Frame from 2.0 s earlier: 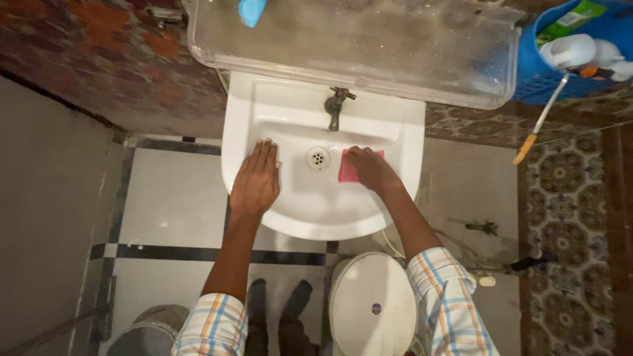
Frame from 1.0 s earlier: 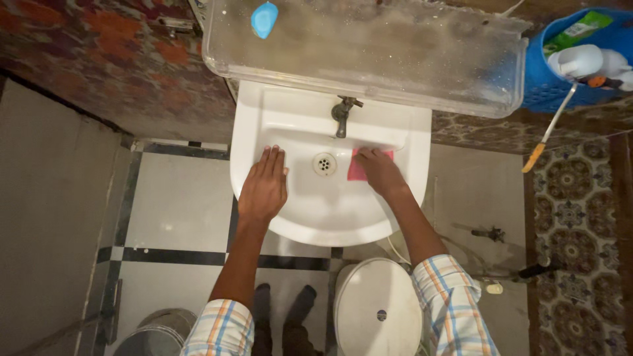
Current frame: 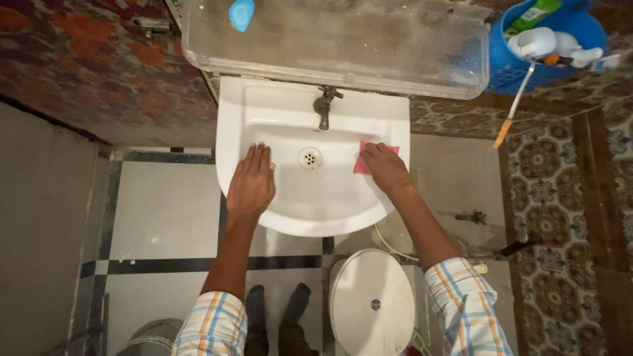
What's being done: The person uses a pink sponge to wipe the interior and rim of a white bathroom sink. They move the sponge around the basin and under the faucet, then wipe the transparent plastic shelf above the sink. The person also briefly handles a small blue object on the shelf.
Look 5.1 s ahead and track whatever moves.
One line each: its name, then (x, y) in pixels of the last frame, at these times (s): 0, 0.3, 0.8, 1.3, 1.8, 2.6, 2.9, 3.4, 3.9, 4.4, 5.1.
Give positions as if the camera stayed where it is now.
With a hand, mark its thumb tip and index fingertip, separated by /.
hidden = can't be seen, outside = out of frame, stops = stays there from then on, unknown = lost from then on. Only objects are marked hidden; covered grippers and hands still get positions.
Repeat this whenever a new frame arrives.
pink sponge: (374, 158) (356, 157) (322, 191) (314, 191) (300, 191) (262, 153) (253, 164) (250, 161) (259, 158) (252, 170) (250, 167)
left hand: (271, 165)/(265, 147) (269, 164)/(264, 146) (267, 162)/(262, 145) (267, 165)/(259, 140) (215, 148)/(219, 128) (212, 146)/(218, 125) (210, 147)/(216, 125) (203, 147)/(212, 124) (202, 145)/(211, 122) (206, 149)/(215, 126) (207, 151)/(215, 129)
right hand: (376, 165)/(363, 155) (357, 163)/(348, 155) (321, 196)/(316, 179) (314, 194)/(314, 178) (303, 195)/(305, 177) (258, 160)/(263, 133) (248, 172)/(256, 143) (249, 173)/(250, 143) (255, 167)/(258, 143) (251, 181)/(258, 155) (251, 180)/(253, 154)

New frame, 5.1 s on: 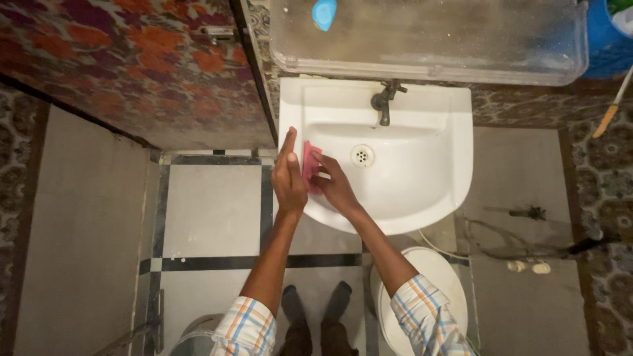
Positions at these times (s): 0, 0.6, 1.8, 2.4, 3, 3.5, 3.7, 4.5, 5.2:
pink sponge: (313, 167) (334, 162) (323, 155) (346, 174) (363, 186) (367, 179) (378, 152) (389, 134) (401, 133)
left hand: (290, 153)/(292, 131) (290, 151)/(293, 130) (293, 152)/(296, 131) (299, 151)/(300, 130) (333, 172)/(330, 150) (334, 174)/(331, 151) (335, 171)/(331, 150) (334, 170)/(332, 150) (332, 153)/(331, 133)
right hand: (314, 180)/(314, 154) (333, 174)/(332, 148) (320, 166)/(323, 137) (344, 185)/(345, 157) (355, 199)/(365, 184) (364, 179)/(366, 179) (378, 167)/(379, 158) (389, 136)/(394, 137) (393, 133)/(387, 137)

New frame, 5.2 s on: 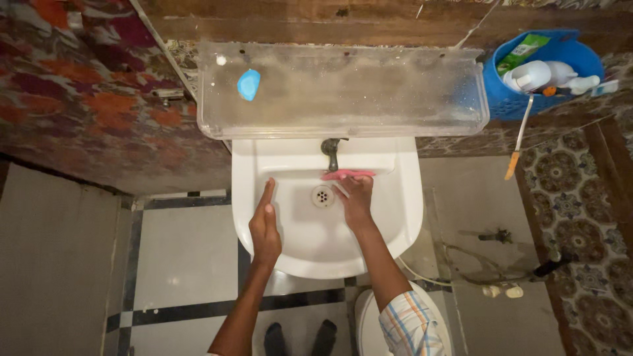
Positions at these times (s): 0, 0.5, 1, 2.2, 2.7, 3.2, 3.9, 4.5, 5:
pink sponge: (348, 175) (361, 173) (350, 173) (327, 175) (317, 172) (305, 176) (289, 172) (317, 177) (328, 175)
left hand: (268, 203)/(270, 182) (269, 202)/(271, 181) (267, 201)/(269, 180) (265, 200)/(268, 180) (261, 199)/(266, 179) (257, 200)/(262, 179) (256, 199)/(256, 177) (258, 199)/(261, 178) (263, 200)/(265, 180)
right hand: (340, 176)/(336, 179) (355, 175)/(368, 177) (340, 179)/(355, 176) (316, 180)/(332, 178) (301, 174)/(322, 175) (291, 178)/(310, 177) (273, 173)/(294, 175) (305, 179)/(323, 179) (313, 178)/(333, 178)

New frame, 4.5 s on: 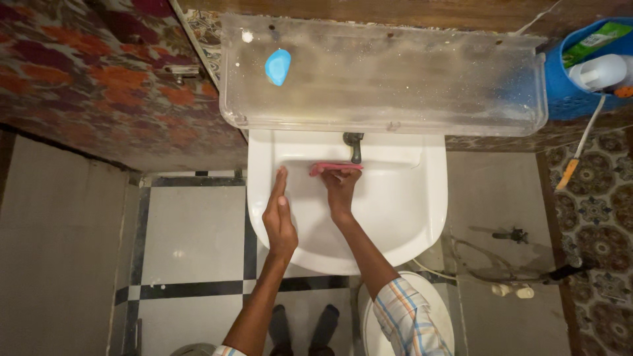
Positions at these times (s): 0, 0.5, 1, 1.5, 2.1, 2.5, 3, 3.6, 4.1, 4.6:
pink sponge: (336, 168) (348, 167) (347, 167) (355, 166) (371, 168) (370, 168) (397, 165) (382, 154) (383, 151) (389, 148)
left hand: (281, 196)/(283, 172) (285, 196)/(286, 173) (285, 196)/(285, 173) (285, 196)/(285, 173) (287, 197)/(288, 174) (287, 197)/(288, 174) (289, 197)/(288, 174) (291, 198)/(290, 174) (293, 197)/(292, 174) (296, 197)/(293, 174)
right hand: (323, 170)/(342, 170) (333, 170)/(353, 170) (332, 169)/(351, 170) (340, 169)/(361, 168) (354, 171)/(376, 170) (356, 172)/(377, 170) (376, 168)/(404, 163) (374, 173)/(373, 147) (381, 167)/(373, 136) (384, 163)/(378, 132)

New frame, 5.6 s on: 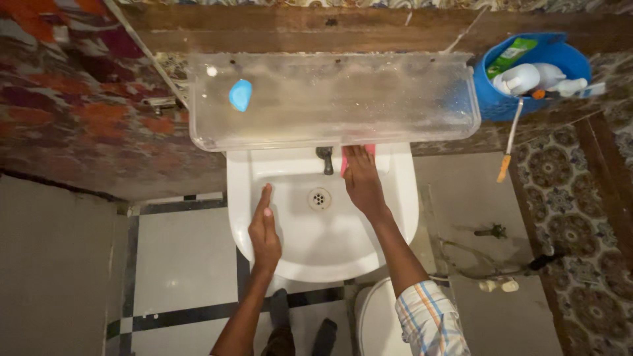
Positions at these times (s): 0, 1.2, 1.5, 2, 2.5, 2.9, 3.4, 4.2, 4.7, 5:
pink sponge: (358, 158) (346, 155) (360, 158) (372, 158) (353, 162) (373, 162) (347, 162) (354, 162) (346, 163) (374, 161)
left hand: (267, 207)/(267, 186) (269, 199)/(269, 178) (271, 190)/(270, 171) (269, 188)/(267, 168) (264, 189)/(263, 168) (265, 189)/(264, 169) (265, 187)/(266, 168) (265, 189)/(265, 169) stops
right hand: (350, 167)/(346, 146) (333, 171)/(335, 145) (347, 161)/(351, 143) (361, 167)/(360, 148) (344, 172)/(342, 146) (359, 183)/(365, 144) (338, 185)/(337, 150) (348, 182)/(344, 148) (339, 179)/(335, 146) (362, 179)/(365, 146)

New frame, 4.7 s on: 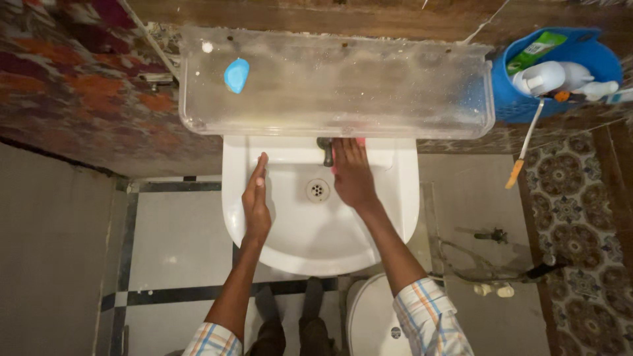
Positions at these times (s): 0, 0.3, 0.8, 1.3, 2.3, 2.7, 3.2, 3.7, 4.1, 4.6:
pink sponge: (348, 152) (377, 151) (351, 156) (314, 164) (244, 138) (263, 143) (285, 145) (253, 148) (291, 144) (270, 147)
left hand: (260, 177)/(262, 155) (257, 179)/(261, 157) (254, 181)/(258, 158) (232, 183)/(238, 158) (205, 176)/(215, 152) (203, 173)/(213, 150) (209, 178)/(215, 153) stops
right hand: (340, 168)/(338, 134) (364, 170)/(370, 136) (340, 179)/(343, 143) (303, 186)/(303, 155) (225, 157)/(231, 123) (251, 152)/(250, 126) (272, 149)/(277, 127) (242, 158)/(241, 130) (279, 149)/(291, 126) (258, 154)/(262, 128)

